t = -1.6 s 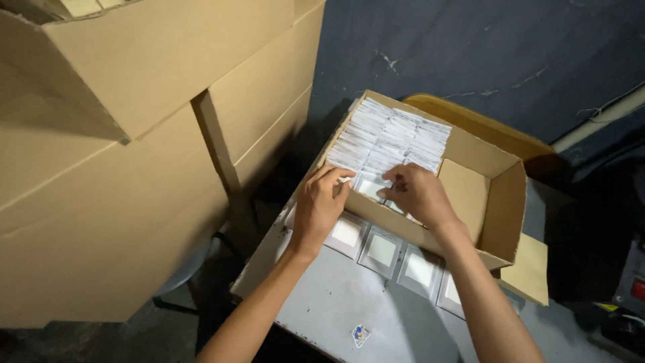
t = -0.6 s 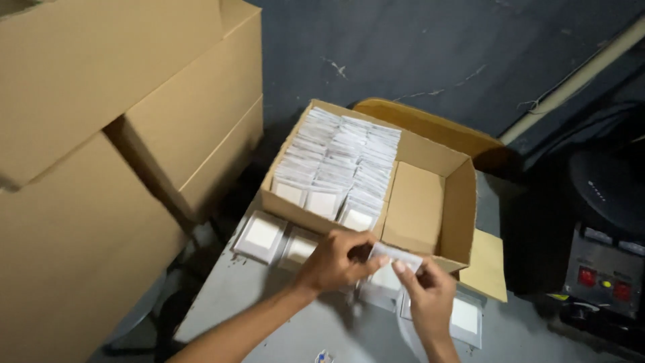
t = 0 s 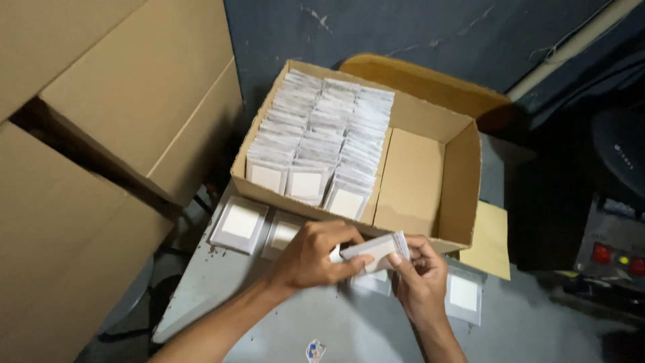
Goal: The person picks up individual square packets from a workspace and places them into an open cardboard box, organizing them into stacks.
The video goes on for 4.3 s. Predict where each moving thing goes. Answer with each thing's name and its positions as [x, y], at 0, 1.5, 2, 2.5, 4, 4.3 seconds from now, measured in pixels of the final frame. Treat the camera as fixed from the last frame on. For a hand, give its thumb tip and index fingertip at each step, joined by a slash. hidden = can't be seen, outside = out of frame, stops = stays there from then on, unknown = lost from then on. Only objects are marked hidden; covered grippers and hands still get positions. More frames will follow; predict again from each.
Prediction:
bunch of white square packets: [376, 253] [372, 282] [374, 277] [371, 280] [359, 266] [366, 260]
left hand: [367, 257]/[361, 248] [369, 272]/[360, 267] [364, 264]/[355, 269] [366, 261]/[352, 269] [355, 256]/[340, 255] [356, 263]/[324, 261]
right hand: [394, 255]/[395, 243] [373, 261]/[372, 263] [388, 252]/[385, 256] [378, 256]/[375, 261] [362, 276]/[356, 260] [375, 262]/[370, 254]

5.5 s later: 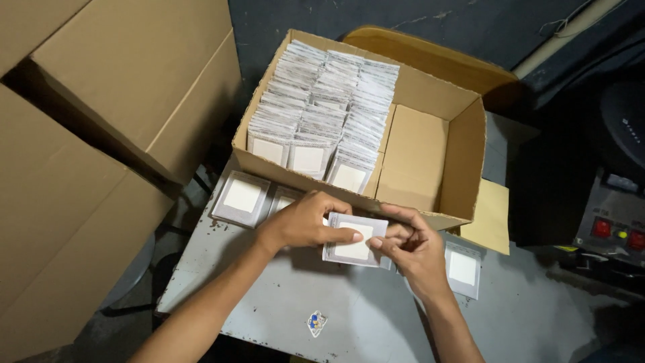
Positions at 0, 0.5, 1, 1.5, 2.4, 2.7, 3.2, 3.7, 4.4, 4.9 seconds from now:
bunch of white square packets: [355, 240] [354, 246] [363, 233] [353, 249] [231, 212] [228, 204] stops
left hand: [359, 237]/[340, 237] [353, 243]/[341, 241] [354, 239]/[343, 238] [337, 268]/[330, 264] [204, 212]/[208, 204] [193, 202]/[206, 192] [192, 201]/[202, 189] [196, 204]/[205, 191] stops
right hand: [373, 242]/[384, 211] [366, 264]/[366, 225] [376, 242]/[377, 249] [374, 250]/[369, 254] [243, 232]/[256, 215] [241, 224]/[257, 197] [245, 222]/[256, 199] [241, 227]/[249, 207] [249, 220]/[253, 202] [248, 228]/[253, 211]

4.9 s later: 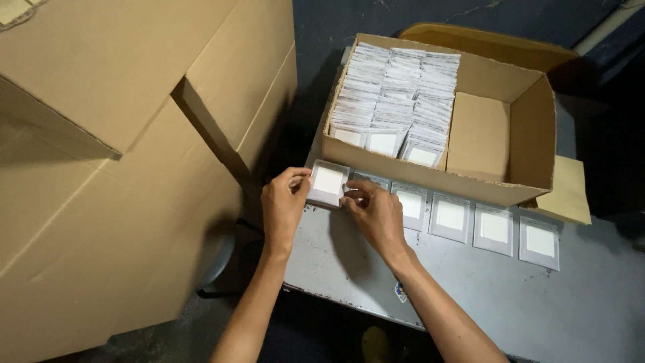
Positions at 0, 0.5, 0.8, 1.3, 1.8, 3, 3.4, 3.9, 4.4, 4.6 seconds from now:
bunch of white square packets: [381, 143] [381, 143] [381, 143] [381, 143] [381, 143] [383, 142] [381, 146] [432, 136] [470, 192] [469, 204]
left hand: [309, 179]/[312, 172] [311, 179]/[313, 172] [312, 177]/[314, 171] [333, 197]/[327, 167] [345, 210]/[343, 179] [382, 141]/[383, 137] [381, 141]/[386, 138] [438, 139]/[416, 117] [494, 173]/[475, 187] [492, 192]/[464, 200]
right hand: [345, 201]/[347, 187] [335, 206]/[342, 184] [335, 204]/[342, 182] [377, 217]/[374, 194] [375, 213]/[371, 202] [400, 134]/[396, 125] [401, 146]/[404, 138] [468, 135]/[477, 115] [507, 182]/[501, 185] [502, 189]/[496, 189]

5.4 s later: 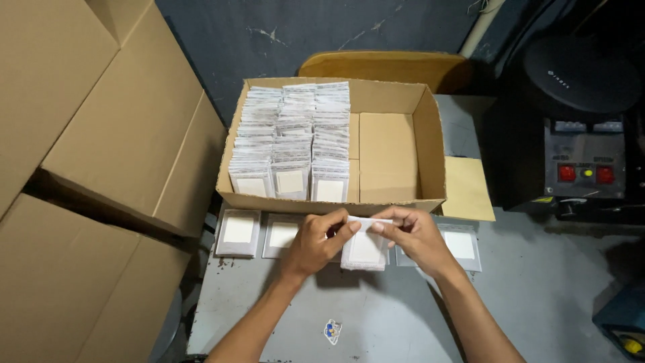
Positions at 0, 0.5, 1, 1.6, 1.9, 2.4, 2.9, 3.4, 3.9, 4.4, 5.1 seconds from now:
bunch of white square packets: [365, 243] [366, 239] [361, 232] [359, 227] [362, 217] stops
left hand: [358, 223]/[341, 239] [362, 242]/[349, 240] [354, 235]/[338, 237] [354, 236]/[337, 240] [355, 236]/[342, 237] [356, 239]/[345, 243] [355, 243]/[340, 248] [360, 244]/[345, 249] [358, 239]/[346, 247] [361, 242]/[348, 246] [361, 247]/[349, 252]
right hand: [371, 225]/[368, 222] [375, 223]/[374, 224] [374, 230]/[377, 232] [375, 230]/[376, 227] [375, 227]/[376, 228] [372, 226]/[370, 226] [371, 230]/[370, 229] [366, 231]/[368, 232] [374, 228]/[378, 208] stops

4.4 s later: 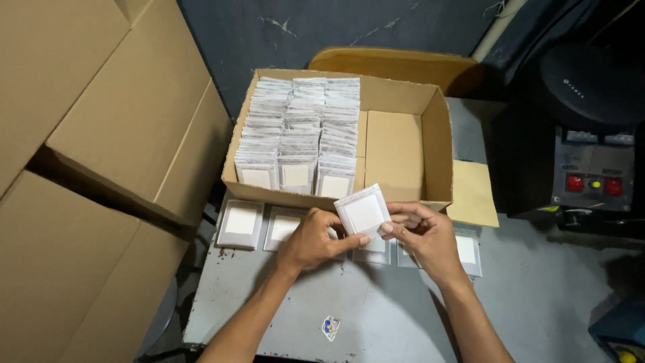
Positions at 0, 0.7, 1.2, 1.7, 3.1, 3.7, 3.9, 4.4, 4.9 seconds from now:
bunch of white square packets: [364, 213] [367, 213] [369, 218] [368, 223] [219, 238] stops
left hand: [369, 240]/[354, 243] [368, 245]/[355, 249] [369, 236]/[352, 248] [357, 227]/[342, 236] [193, 244]/[197, 235] [190, 241]/[195, 232] [190, 238]/[196, 231] stops
right hand: [382, 229]/[385, 206] [383, 229]/[387, 207] [388, 226]/[396, 202] [380, 237]/[387, 209] [233, 247]/[245, 234] [233, 242]/[244, 229] [241, 243]/[248, 229] [240, 242]/[243, 226] [239, 244]/[241, 228]

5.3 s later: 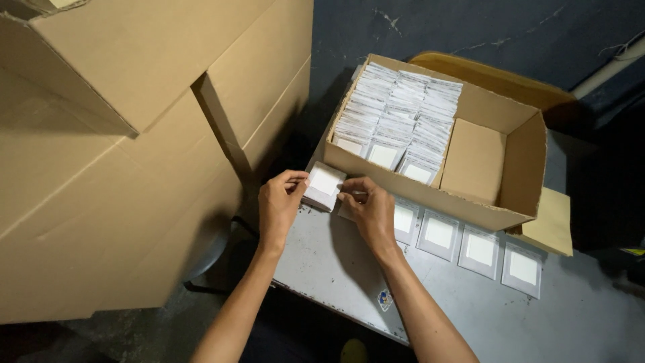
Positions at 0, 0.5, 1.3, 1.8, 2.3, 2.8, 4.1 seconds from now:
bunch of white square packets: [324, 185] [323, 184] [325, 184] [325, 184] [324, 185] [325, 184] [345, 182]
left hand: [307, 181]/[309, 177] [303, 179]/[308, 174] [305, 180]/[311, 174] [306, 179]/[315, 166] [304, 179]/[313, 167] [306, 180]/[314, 171] [360, 120]/[370, 116]
right hand: [340, 196]/[343, 184] [338, 197]/[344, 185] [337, 203]/[344, 186] [349, 199]/[345, 181] [341, 209]/[341, 190] [341, 209]/[340, 191] [379, 144]/[378, 141]

